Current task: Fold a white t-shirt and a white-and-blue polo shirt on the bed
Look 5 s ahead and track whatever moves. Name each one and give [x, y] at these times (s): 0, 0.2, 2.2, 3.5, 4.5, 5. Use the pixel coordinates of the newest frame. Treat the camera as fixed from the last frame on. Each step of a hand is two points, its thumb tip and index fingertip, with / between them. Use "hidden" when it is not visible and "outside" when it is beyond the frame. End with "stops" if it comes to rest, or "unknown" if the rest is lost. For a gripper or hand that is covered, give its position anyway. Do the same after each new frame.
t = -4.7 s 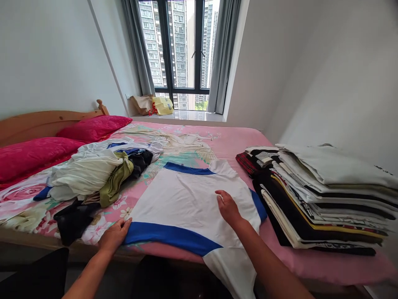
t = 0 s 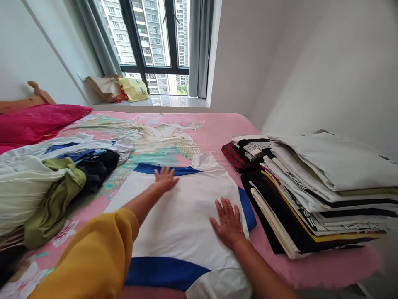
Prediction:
white-and-blue polo shirt: [177, 214] [177, 214] [177, 214] [172, 223] [170, 227] [171, 227]
left hand: [183, 182]/[178, 172] [203, 216]/[202, 198] unknown
right hand: [213, 218]/[216, 201] [213, 219]/[217, 202] [242, 249]/[247, 229] outside outside outside

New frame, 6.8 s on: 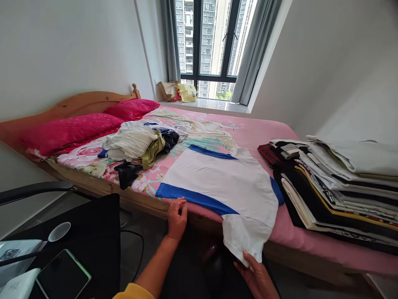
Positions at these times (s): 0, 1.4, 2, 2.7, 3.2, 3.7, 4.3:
white-and-blue polo shirt: [221, 179] [220, 174] [218, 165] stops
left hand: [187, 205]/[187, 201] [161, 185]/[161, 183] [182, 161]/[178, 160] [177, 165]/[173, 169] unknown
right hand: [246, 251]/[243, 244] [259, 235]/[256, 231] [273, 171]/[270, 176] [267, 197]/[270, 201] [270, 195]/[270, 198] [269, 198]/[269, 200] [272, 198]/[271, 196]

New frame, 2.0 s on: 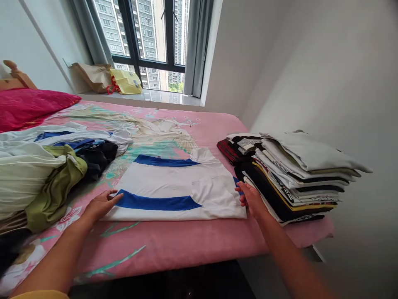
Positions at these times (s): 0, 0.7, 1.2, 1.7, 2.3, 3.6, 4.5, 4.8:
left hand: [122, 193]/[117, 190] [111, 207]/[104, 214] unknown
right hand: [239, 182]/[236, 186] [238, 212]/[240, 214] [239, 208]/[240, 210] [240, 212]/[239, 211] [242, 212]/[241, 207] [221, 223]/[223, 206] [233, 224]/[221, 211] [232, 214]/[221, 205]

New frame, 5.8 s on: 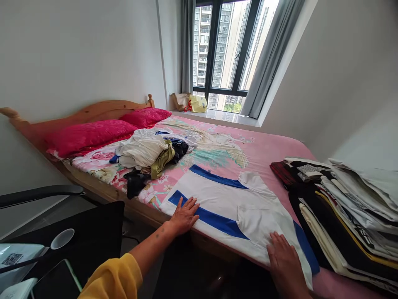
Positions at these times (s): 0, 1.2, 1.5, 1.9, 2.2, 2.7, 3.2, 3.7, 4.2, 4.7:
white-and-blue polo shirt: [229, 206] [229, 206] [229, 206] [230, 198] [225, 199] stops
left hand: [196, 216]/[200, 205] [248, 228]/[252, 217] [245, 227]/[248, 215] [252, 211]/[255, 205] [261, 205]/[262, 199] [272, 200]/[267, 202] [258, 216]/[263, 219] [253, 215]/[252, 204] [223, 187]/[221, 178] [206, 168]/[203, 162]
right hand: [269, 250]/[269, 235] [255, 230]/[253, 216] [278, 230]/[277, 217] [301, 268]/[294, 257] [321, 279]/[313, 272] [310, 267]/[311, 276] [309, 250]/[301, 244] [261, 213]/[259, 205] [252, 210]/[255, 201] [250, 198]/[254, 190]

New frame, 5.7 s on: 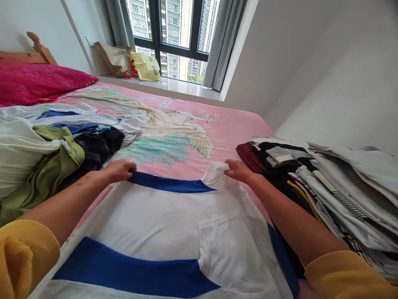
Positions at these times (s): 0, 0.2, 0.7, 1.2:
white-and-blue polo shirt: [177, 231] [168, 249] [173, 295] outside
left hand: [130, 174]/[134, 173] [117, 180]/[124, 179] [85, 243]/[105, 231] [90, 242]/[108, 231]
right hand: [226, 172]/[224, 169] [234, 184]/[230, 181] [240, 274]/[228, 264] [235, 272]/[229, 264]

